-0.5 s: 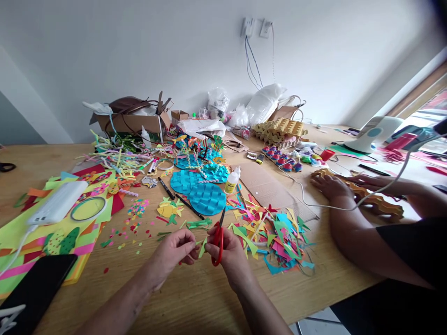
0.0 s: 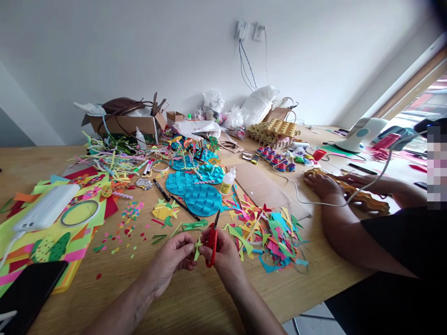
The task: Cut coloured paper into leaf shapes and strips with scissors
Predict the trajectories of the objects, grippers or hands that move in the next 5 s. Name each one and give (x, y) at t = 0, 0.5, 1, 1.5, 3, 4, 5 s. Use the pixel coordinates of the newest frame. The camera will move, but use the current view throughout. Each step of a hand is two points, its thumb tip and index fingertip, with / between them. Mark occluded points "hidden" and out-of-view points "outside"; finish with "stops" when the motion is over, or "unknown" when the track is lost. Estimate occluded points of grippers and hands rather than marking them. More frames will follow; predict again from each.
red-handled scissors: (213, 239) (242, 230) (262, 221) (244, 233) (284, 223) (206, 229) (189, 259)
small light green paper scrap: (198, 249) (227, 234) hidden hidden hidden hidden hidden
larger light green paper piece: hidden hidden hidden hidden (248, 229) (182, 214) (164, 217)
left hand: (198, 244)/(195, 249) (224, 237)/(223, 236) (213, 256)/(211, 255) (212, 263)/(207, 263) (244, 229)/(248, 223) (193, 232)/(186, 241) (178, 233)/(176, 241)
right hand: (198, 249)/(204, 237) (231, 231)/(233, 225) (259, 228)/(257, 224) (248, 241)/(246, 237) (265, 228)/(272, 228) (190, 232)/(199, 230) (181, 257)/(189, 269)

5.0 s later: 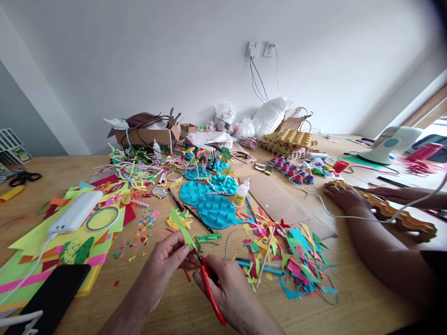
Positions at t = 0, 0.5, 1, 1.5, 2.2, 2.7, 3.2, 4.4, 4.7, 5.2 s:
larger light green paper piece: (182, 229) (183, 229) (184, 233) (187, 238) (187, 242) (188, 244) (188, 245) (190, 250) stops
right hand: (197, 272)/(205, 286) (197, 271)/(204, 287) (197, 271)/(207, 288) (197, 271)/(203, 288) (197, 272)/(205, 288) (196, 272)/(203, 288) (197, 271)/(203, 288) (196, 274)/(202, 290) (196, 274)/(198, 291) (195, 272)/(196, 291)

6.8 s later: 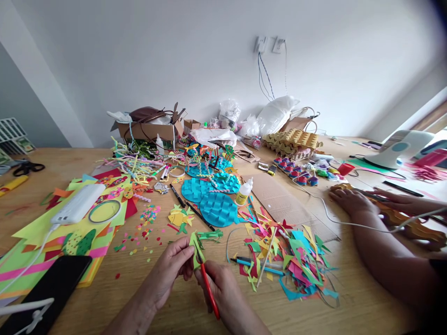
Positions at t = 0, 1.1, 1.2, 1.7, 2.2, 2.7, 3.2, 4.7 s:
red-handled scissors: (204, 272) (210, 269) (212, 261) (216, 255) (216, 253) (217, 254) (249, 256) (276, 226)
larger light green paper piece: (196, 251) (193, 259) (192, 259) (195, 257) (193, 253) (197, 254) (238, 261) hidden
thin light green paper strip: hidden hidden hidden hidden hidden (189, 235) (186, 245) (186, 245)
left hand: (200, 247)/(198, 256) (195, 247)/(190, 259) (192, 244)/(188, 257) (191, 244)/(192, 256) (200, 256)/(195, 265) (202, 259)/(197, 268) (212, 273)/(204, 280) (211, 288)/(215, 296)
right hand: (196, 269)/(192, 285) (198, 268)/(200, 281) (198, 271)/(202, 271) (199, 267)/(206, 260) (200, 262)/(207, 258) (200, 262)/(208, 257) (245, 263)/(244, 261) (278, 236)/(275, 233)

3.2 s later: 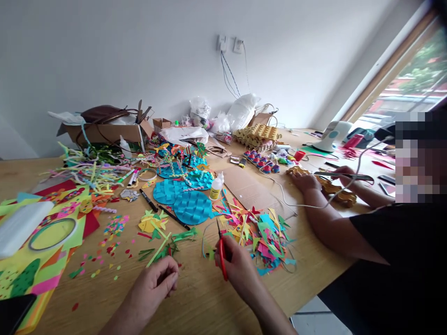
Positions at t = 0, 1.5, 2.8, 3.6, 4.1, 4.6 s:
red-handled scissors: (221, 248) (245, 214) (251, 228) (283, 214) (277, 216) (273, 223)
yellow paper piece: hidden hidden hidden hidden (265, 205) (258, 224)
left hand: (184, 273)/(177, 282) (187, 288)/(191, 295) (191, 292)/(194, 296) unknown
right hand: (218, 255)/(217, 253) (247, 223)/(245, 221) (252, 234)/(251, 233) (280, 220)/(280, 217) (265, 217)/(269, 217) (258, 231)/(262, 226)

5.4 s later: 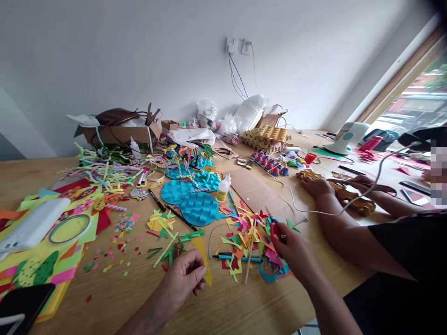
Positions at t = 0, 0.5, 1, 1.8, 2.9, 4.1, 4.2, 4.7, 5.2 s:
red-handled scissors: (275, 228) (225, 252) (204, 248) (201, 279) (196, 278) stops
yellow paper piece: (203, 259) (187, 252) (181, 237) (176, 228) (173, 229) (176, 232) (176, 232) (175, 234) (176, 238)
left hand: (210, 269)/(202, 274) (195, 258)/(187, 267) (191, 253)/(185, 263) (186, 240)/(182, 248) (184, 242)/(181, 250) (186, 246)/(185, 255) (187, 245)/(185, 255) (185, 246)/(182, 254) (187, 250)/(184, 260)
right hand: (269, 234)/(270, 233) (212, 259)/(215, 257) (187, 257)/(197, 254) (194, 272)/(202, 287) (190, 272)/(200, 289) (189, 270)/(197, 289) (188, 269)/(197, 288) (188, 271)/(197, 291) (186, 271)/(193, 291)

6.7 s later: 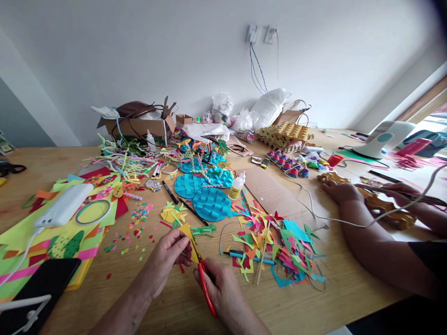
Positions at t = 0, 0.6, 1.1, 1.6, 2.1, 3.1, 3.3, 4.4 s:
red-handled scissors: (202, 272) (201, 271) (201, 271) (202, 271) (202, 273) (199, 271) (204, 268) (217, 254)
yellow paper piece: (189, 238) (189, 241) (189, 241) (191, 243) (191, 246) (177, 248) (174, 247) (195, 253)
left hand: (193, 239)/(191, 246) (194, 241)/(195, 243) (193, 239)/(192, 244) (194, 242)/(194, 245) (196, 246)/(198, 248) (187, 250)/(185, 256) (183, 248)/(179, 255) (193, 254)/(191, 264)
right hand: (197, 269)/(203, 286) (196, 266)/(203, 283) (197, 267)/(202, 285) (197, 265)/(199, 283) (196, 266)/(195, 283) (193, 265)/(194, 286) (199, 263)/(203, 283) (205, 264)/(213, 262)

